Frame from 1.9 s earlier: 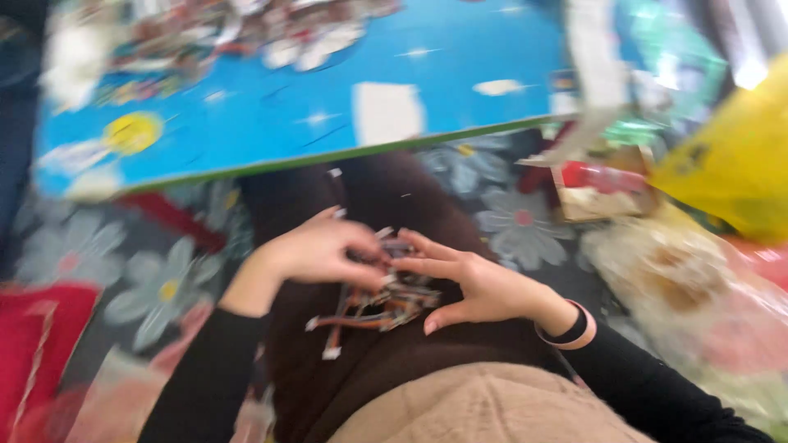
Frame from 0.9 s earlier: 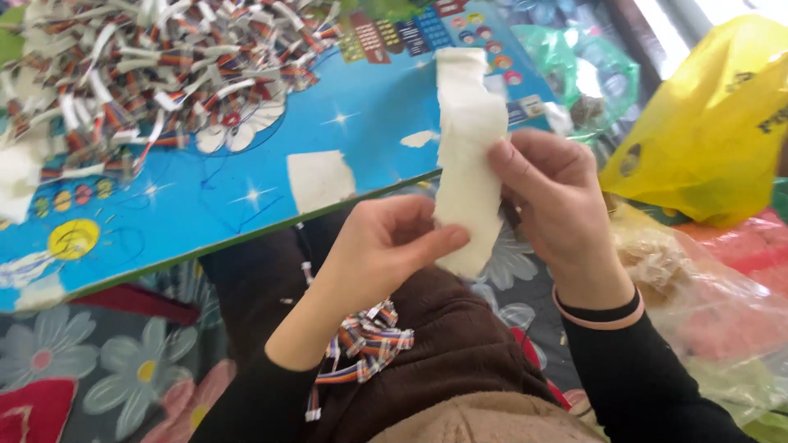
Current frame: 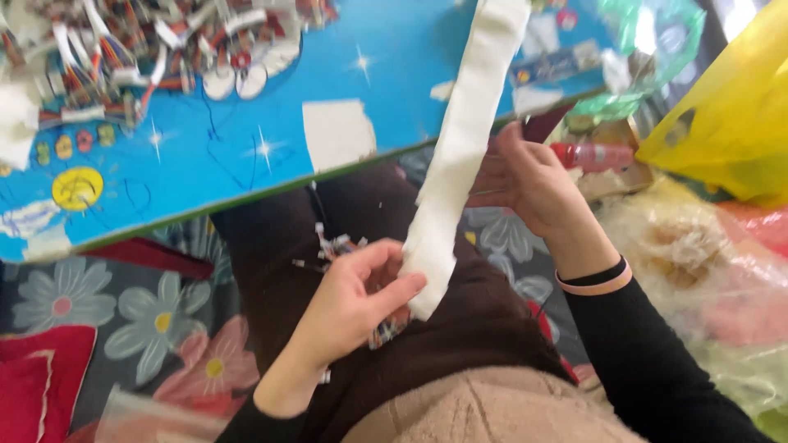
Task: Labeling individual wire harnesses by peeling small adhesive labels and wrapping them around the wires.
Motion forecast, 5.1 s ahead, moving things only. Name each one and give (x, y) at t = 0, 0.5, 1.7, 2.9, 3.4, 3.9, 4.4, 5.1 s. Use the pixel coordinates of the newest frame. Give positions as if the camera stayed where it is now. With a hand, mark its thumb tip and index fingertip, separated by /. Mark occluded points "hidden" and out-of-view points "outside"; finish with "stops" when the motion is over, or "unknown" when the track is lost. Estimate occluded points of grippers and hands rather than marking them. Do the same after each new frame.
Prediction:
long white strip of adhesive labels: (462, 150) (459, 181) (406, 104) hidden hidden (400, 99) (408, 93) (410, 92)
clear bag of wire harnesses: (478, 113) (633, 27) (633, 27) hidden (613, 15) (786, 29) (622, 306) (602, 323)
green plastic bag: (646, 55) (646, 55) (646, 55) (646, 55) outside outside (617, 74) (727, 35)
left hand: (424, 280)/(425, 273) (424, 318)/(392, 332) (391, 224)/(403, 225) unknown
right hand: (506, 126)/(463, 156) (504, 93)/(470, 108) (390, 23)/outside (643, 43)/(649, 81) (648, 18)/(653, 20) outside (655, 299)/(685, 323) outside/(780, 15)

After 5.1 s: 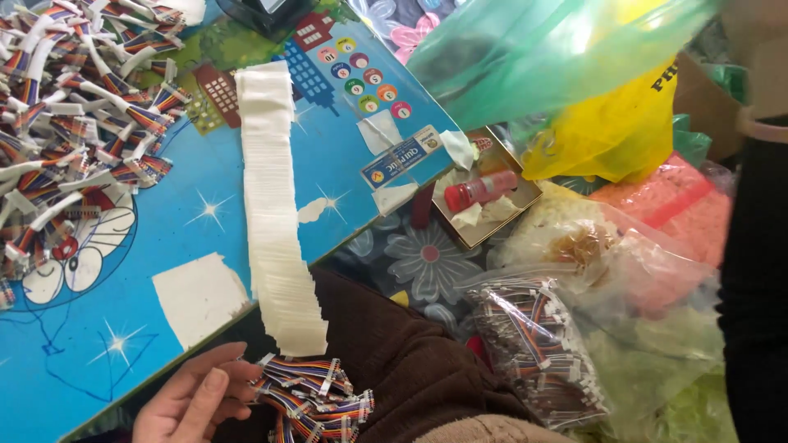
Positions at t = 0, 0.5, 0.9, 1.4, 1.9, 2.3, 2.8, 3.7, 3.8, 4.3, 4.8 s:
green plastic bag: (554, 55) (554, 267) (449, 272) (470, 237) (469, 257) (462, 262) (493, 248) (435, 280) (435, 280) (435, 280) (445, 246)
large bunch of multicolored wire harnesses: hidden (545, 269) (477, 303) (474, 242) (481, 268) (466, 262) (494, 266) outside outside outside outside
white smartphone with black screen: hidden (604, 291) (537, 251) (501, 229) (497, 236) (493, 242) stops
left hand: (224, 370)/(241, 347) outside/(313, 417) (467, 296)/(460, 297) (437, 243)/(438, 254) (476, 289)/(437, 276) (495, 303)/(452, 237) (491, 289)/(460, 221) (417, 397)/(358, 346) outside/(283, 413) outside outside
right hand: (604, 25)/(586, 32) (671, 96)/(626, 74) (463, 250)/(457, 246) (507, 292)/(511, 287) (500, 294)/(518, 263) (471, 291)/(461, 245) (507, 284)/(502, 242) outside/(331, 406) outside (455, 337)/(438, 358) (479, 266)/(454, 238)

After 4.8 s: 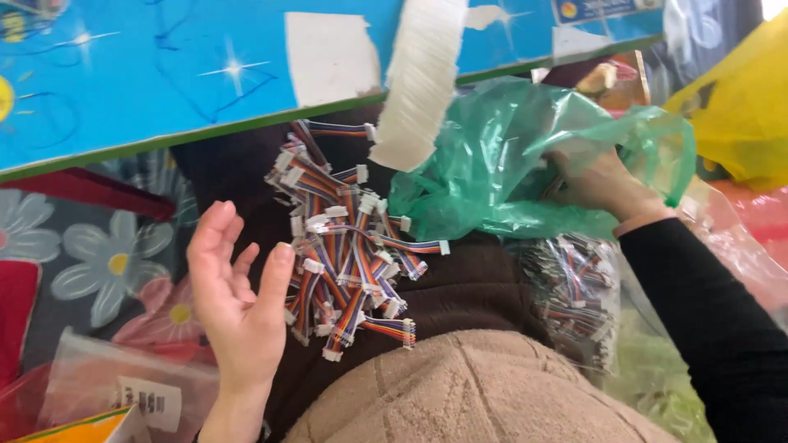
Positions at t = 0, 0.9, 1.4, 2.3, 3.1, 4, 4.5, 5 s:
green plastic bag: (536, 160) (653, 145) (553, 156) (580, 201) (604, 216) (573, 186) (604, 175) (595, 176)
white smartphone with black screen: (618, 161) (618, 161) (610, 160) (616, 170) hidden (599, 169) (603, 166) (612, 160)
left hand: (282, 252)/(228, 212) (541, 254)/(530, 153) (349, 223)/(341, 203) (333, 208)/(326, 195) (340, 220)/(335, 208) (349, 232)/(351, 220) (335, 243)/(342, 232) (464, 310)/(460, 243)
right hand: (557, 196)/(546, 157) (489, 262)/(467, 237) (617, 146)/(605, 160) (661, 186)/(655, 188) (615, 180)/(620, 176) (617, 160)/(605, 156) (674, 141)/(676, 141) (705, 239)/(674, 233)

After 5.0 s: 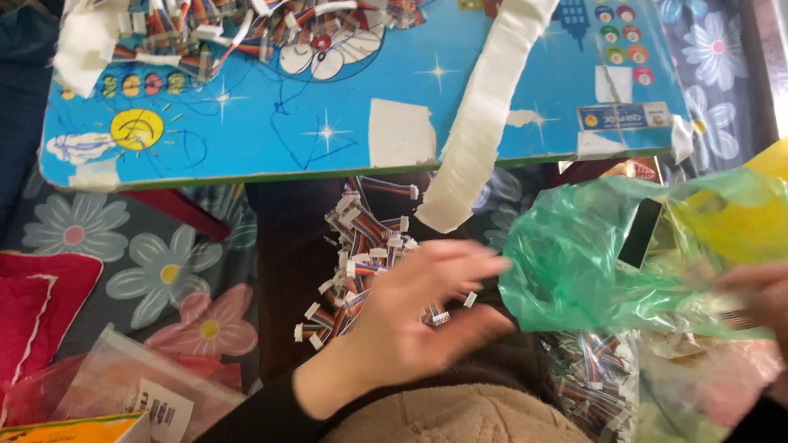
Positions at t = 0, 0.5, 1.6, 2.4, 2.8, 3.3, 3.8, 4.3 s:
long white strip of adhesive labels: (488, 92) (488, 92) (488, 92) (488, 92) (488, 92) (488, 92) (488, 92) (479, 152)
multicolored wire harness with white connectors: (733, 314) (464, 258) (409, 255) (411, 259) (411, 260) (415, 245) (488, 226) (492, 226)
left hand: (494, 323)/(497, 267) (263, 63)/(246, 34) (405, 233)/(415, 210) (396, 235)/(402, 215) (377, 231)/(400, 217) (408, 256)/(420, 222) (420, 247)/(422, 233) (434, 221)/(435, 214)
right hand: (713, 312)/(686, 305) (484, 237)/(426, 214) (420, 271)/(402, 294) (429, 278)/(415, 289) (431, 279)/(422, 273) (425, 272)/(414, 294) (478, 248)/(466, 254) (492, 245)/(485, 255)

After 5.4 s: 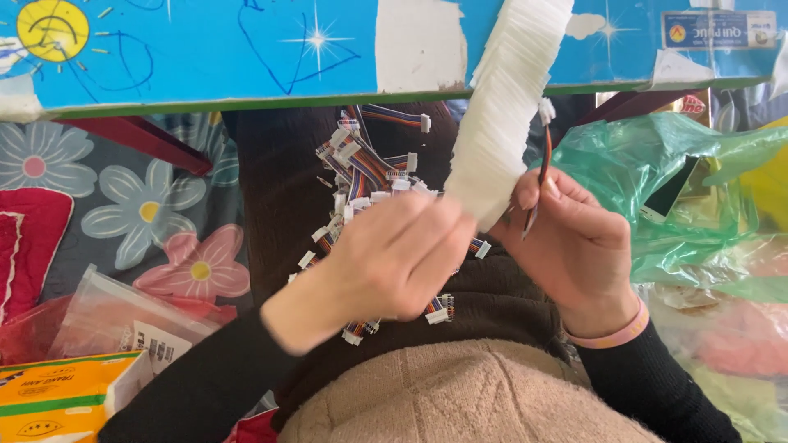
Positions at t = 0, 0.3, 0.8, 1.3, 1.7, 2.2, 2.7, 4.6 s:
long white strip of adhesive labels: (511, 84) (512, 88) (509, 51) stops
multicolored wire harness with white connectors: (543, 166) (549, 182) (513, 216) (454, 198) (430, 195) (413, 209) (427, 244) hidden
small white adhesive label: (474, 203) (463, 309) (433, 232) (445, 240) (419, 220) (424, 235) (423, 220) hidden
left hand: (467, 231)/(468, 216) (436, 349)/(435, 329) (462, 261)/(416, 204) (460, 247)/(437, 260) (443, 221)/(422, 247) (438, 194)/(408, 248) (418, 252)/(434, 239) (318, 73)/(345, 60)
right hand: (546, 192)/(530, 204) (548, 202)/(540, 208) (521, 254)/(499, 272) (459, 222)/(443, 227) (466, 243)/(439, 205) (454, 226)/(452, 220) (445, 239)/(447, 238) (375, 219)/(352, 195)

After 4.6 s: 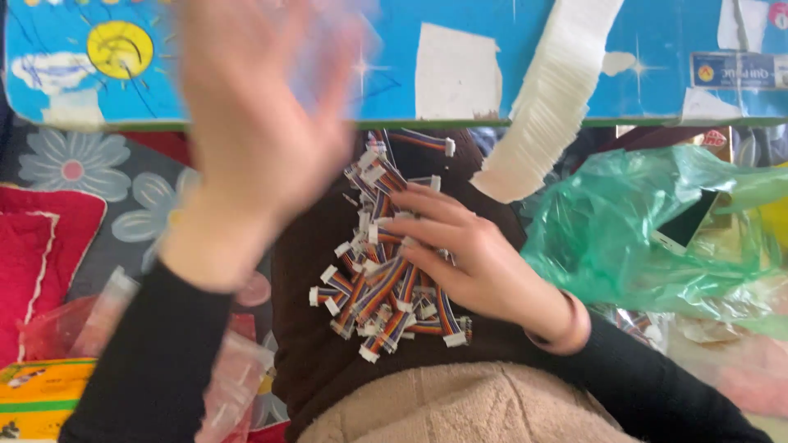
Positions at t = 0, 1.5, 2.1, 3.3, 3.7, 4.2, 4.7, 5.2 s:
long white strip of adhesive labels: (560, 74) (560, 74) (561, 103) (571, 95) stops
multicolored wire harness with white connectors: hidden (555, 201) (558, 204) (599, 202) (664, 240) (545, 220) (488, 231) (466, 242)
small white adhesive label: hidden hidden (515, 213) (515, 327) (470, 278) (466, 267) (472, 250) (461, 261)
left hand: (367, 106)/(395, 96) (484, 208)/(486, 200) (505, 184)/(501, 187) (489, 330)/(480, 322) (487, 276)/(468, 249) (480, 271)/(473, 278) (503, 245)/(449, 271) (498, 206)/(458, 237)
right hand: (407, 241)/(386, 217) (547, 221)/(530, 232) (558, 224)/(542, 234) (597, 216)/(588, 223) (642, 254)/(618, 261) (533, 247)/(508, 244) (508, 266)/(482, 233) (485, 273)/(485, 261)

